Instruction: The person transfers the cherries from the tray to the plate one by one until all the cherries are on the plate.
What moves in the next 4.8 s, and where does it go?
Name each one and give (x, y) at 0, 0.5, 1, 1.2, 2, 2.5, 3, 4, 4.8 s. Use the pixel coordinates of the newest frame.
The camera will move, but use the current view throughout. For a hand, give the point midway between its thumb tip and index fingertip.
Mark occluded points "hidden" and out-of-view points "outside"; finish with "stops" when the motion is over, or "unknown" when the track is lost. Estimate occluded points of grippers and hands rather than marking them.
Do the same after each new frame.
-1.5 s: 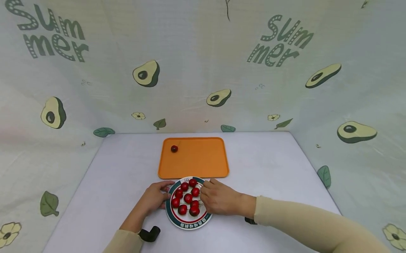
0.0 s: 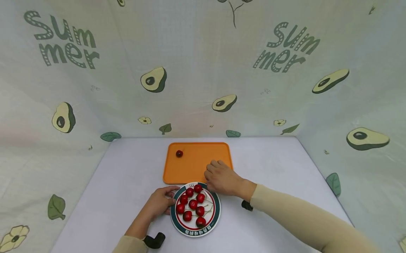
dark red cherry: (180, 154) (180, 154) (180, 154) (180, 154) (180, 154) (180, 151) (191, 153) (209, 181) hidden
right hand: (209, 184) (199, 155) (189, 146) (186, 146) (184, 147) (188, 147) (201, 150) (222, 184) unknown

